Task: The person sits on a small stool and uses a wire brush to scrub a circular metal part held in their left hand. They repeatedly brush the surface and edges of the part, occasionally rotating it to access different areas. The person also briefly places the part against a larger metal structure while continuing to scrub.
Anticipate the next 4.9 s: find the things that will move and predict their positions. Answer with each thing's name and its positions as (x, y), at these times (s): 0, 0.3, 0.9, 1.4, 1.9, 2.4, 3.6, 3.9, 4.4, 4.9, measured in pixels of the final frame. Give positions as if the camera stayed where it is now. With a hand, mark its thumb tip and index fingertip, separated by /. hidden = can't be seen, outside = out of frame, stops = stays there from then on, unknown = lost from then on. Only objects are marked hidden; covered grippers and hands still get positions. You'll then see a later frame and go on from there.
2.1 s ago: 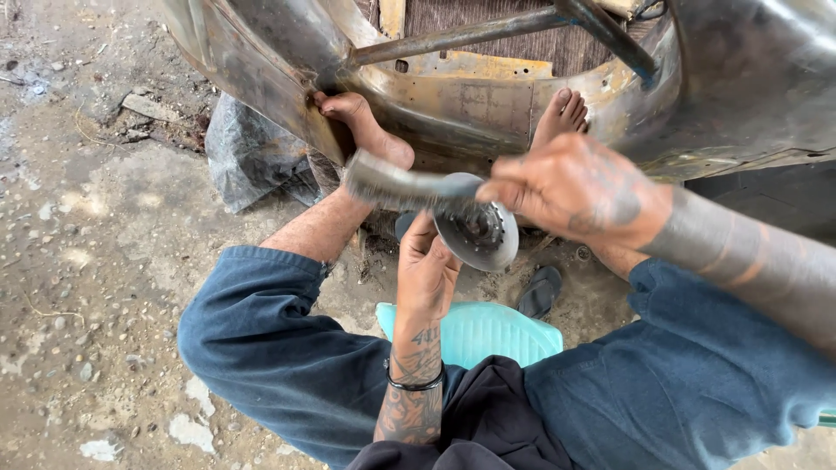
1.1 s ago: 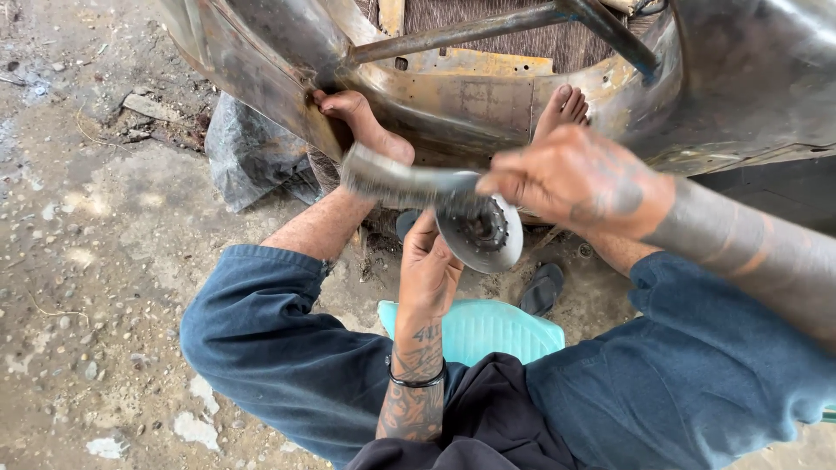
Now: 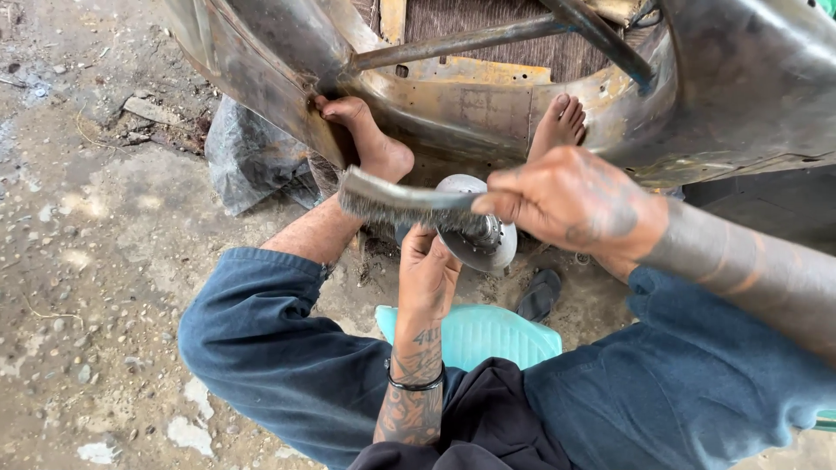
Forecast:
wire brush: (419, 205) (420, 205) (419, 202) (421, 215) (428, 180) (425, 179) (433, 176) (427, 186) (427, 206) (436, 181)
left hand: (448, 237)/(450, 220) (449, 243)/(456, 221) (438, 244)/(439, 221) (440, 238)/(445, 211) (438, 237)/(441, 205) (438, 236)/(447, 208) (443, 239)/(453, 209) (435, 238)/(442, 210) (442, 239)/(450, 215) (435, 231)/(439, 205)

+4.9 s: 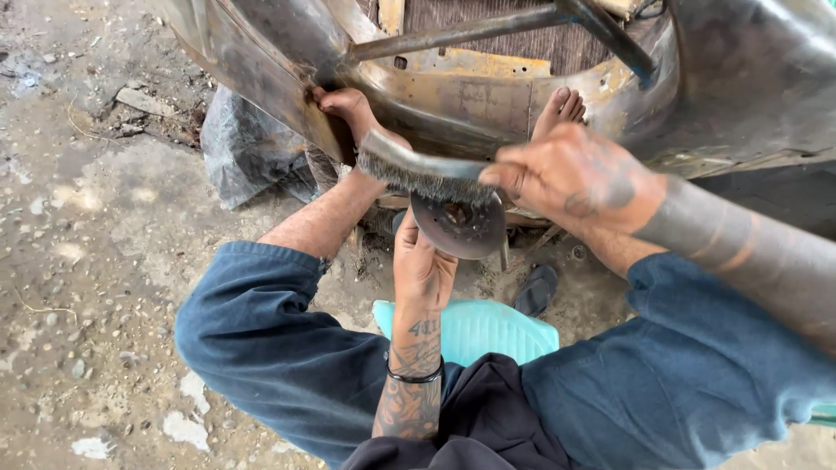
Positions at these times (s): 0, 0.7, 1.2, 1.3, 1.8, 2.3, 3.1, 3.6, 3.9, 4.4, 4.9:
wire brush: (434, 172) (423, 223) (429, 191) (422, 209) (543, 109) (637, 189) (494, 121) (511, 219) (516, 178) (566, 177) (572, 171)
circular metal pulley part: (457, 215) (446, 212) (459, 219) (464, 221) (463, 231) (384, 235) (381, 220) (463, 170) (465, 186) (514, 175) (538, 163)
left hand: (433, 224)/(436, 197) (423, 223)/(431, 202) (434, 228)/(445, 205) (443, 225)/(450, 210) (331, 127)/(322, 99) (300, 181)/(302, 173) (320, 225)/(346, 220) (405, 167)/(431, 182) (436, 198)/(439, 202) (507, 170)/(479, 180) (533, 162)/(501, 165)
right hand: (490, 181)/(525, 195) (485, 210)/(516, 205) (490, 195)/(509, 185) (491, 198)/(501, 184) (589, 112)/(617, 130) (690, 190)/(712, 206) (536, 113)/(556, 122) (534, 223)/(547, 240) (541, 188)/(543, 210) (585, 192)/(573, 212) (589, 190)/(575, 209)

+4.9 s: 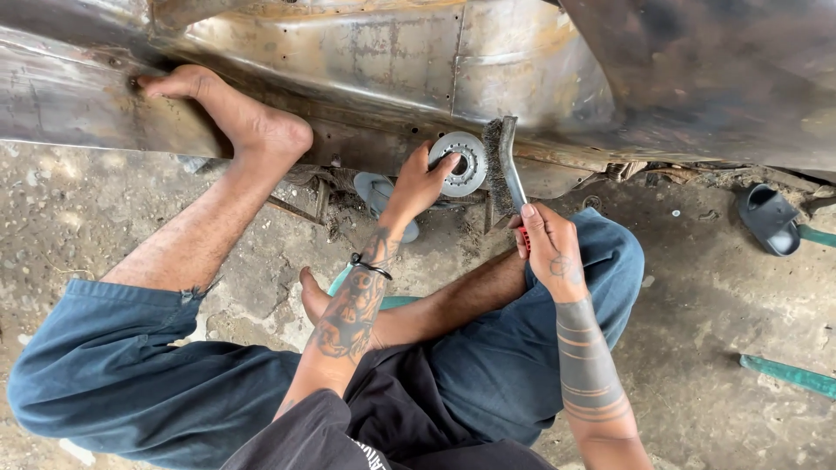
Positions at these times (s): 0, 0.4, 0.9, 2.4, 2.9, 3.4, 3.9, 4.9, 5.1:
wire brush: (509, 174) (503, 171) (501, 171) (467, 172) (475, 169) (463, 180) (462, 181) (468, 174) (485, 164)
circular metal pulley part: (458, 163) (450, 161) (449, 165) (443, 173) (443, 170) (449, 166) stops
left hand: (464, 153)/(438, 144) (445, 149)/(421, 139) (432, 162)/(430, 150) (432, 195)/(417, 170) (419, 229)/(428, 190) (458, 233)/(459, 177) (459, 221)/(461, 176) stops
right hand: (528, 205)/(509, 229) (522, 204)/(506, 228) (521, 203)/(507, 227) (478, 212)/(485, 186) (484, 209)/(491, 182) (478, 220)/(479, 196) (488, 212)/(485, 192) (494, 207)/(494, 193) (497, 204)/(499, 192)

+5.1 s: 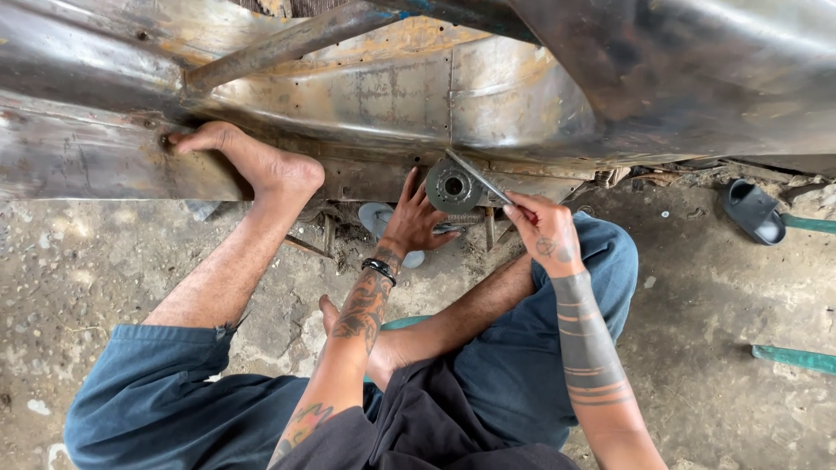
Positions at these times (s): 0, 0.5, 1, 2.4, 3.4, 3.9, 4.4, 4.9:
wire brush: (485, 181) (468, 197) (459, 205) (464, 210) stops

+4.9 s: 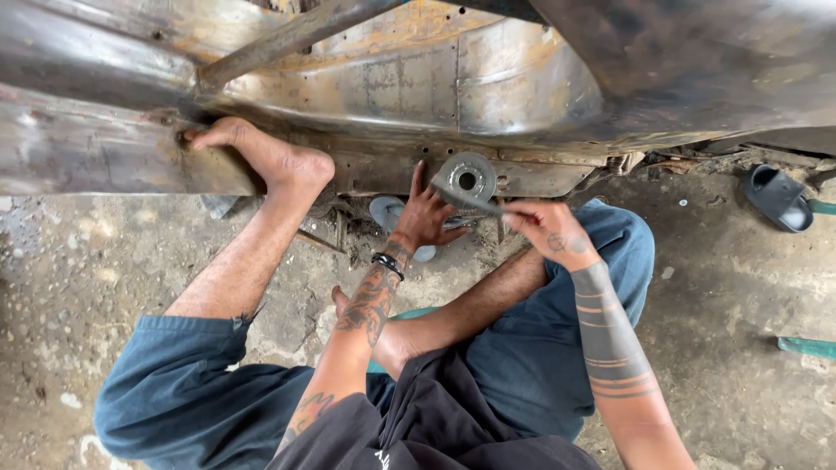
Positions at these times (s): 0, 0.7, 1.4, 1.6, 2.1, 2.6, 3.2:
wire brush: (472, 200) (487, 184) (492, 184) (487, 191) (479, 196) stops
left hand: (476, 224)/(478, 187) (474, 225)/(477, 189) (471, 220)/(478, 188) (457, 224)/(462, 199) (465, 202)/(445, 149) (473, 185)/(453, 160) (473, 184)/(452, 158)

